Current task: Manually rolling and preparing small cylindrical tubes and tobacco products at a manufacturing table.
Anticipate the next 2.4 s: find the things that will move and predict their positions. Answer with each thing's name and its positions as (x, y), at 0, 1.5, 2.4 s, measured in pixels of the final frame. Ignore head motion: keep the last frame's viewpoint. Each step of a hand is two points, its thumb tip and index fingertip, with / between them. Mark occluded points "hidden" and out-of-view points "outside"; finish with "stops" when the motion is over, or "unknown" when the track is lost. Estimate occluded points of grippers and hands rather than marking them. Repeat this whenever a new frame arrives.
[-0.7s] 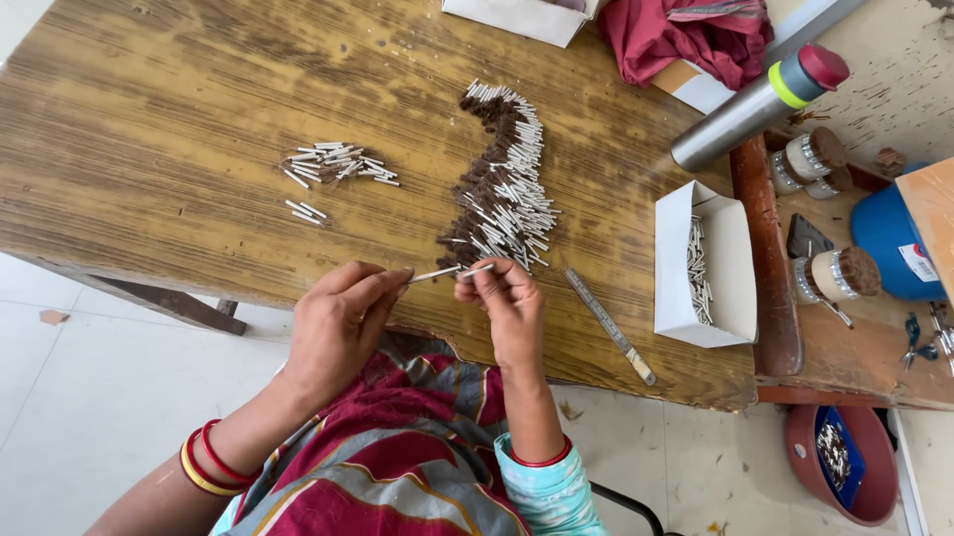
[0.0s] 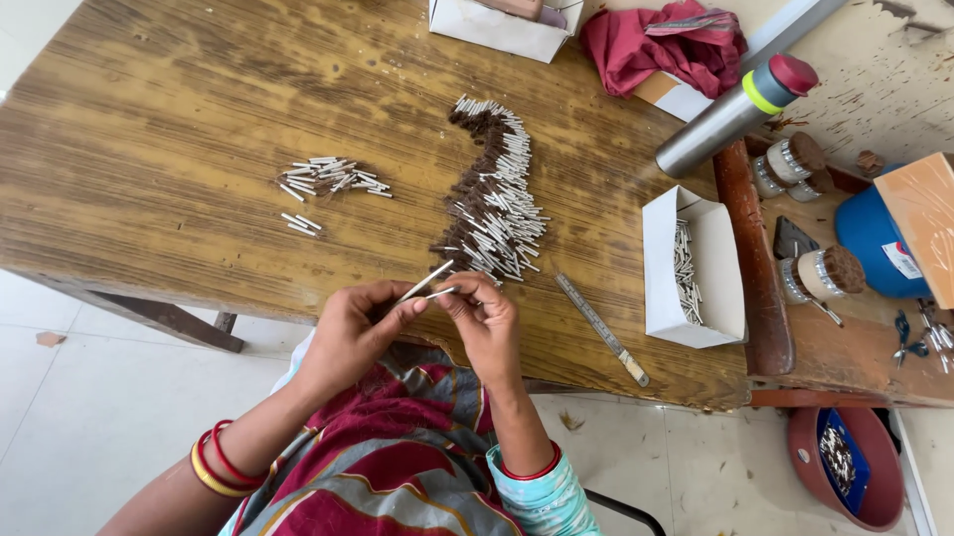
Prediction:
left hand: (413, 304)/(418, 300) (409, 295)/(420, 250) (394, 296)/(401, 273)
right hand: (450, 293)/(447, 287) (436, 283)/(435, 271) (452, 284)/(449, 281)

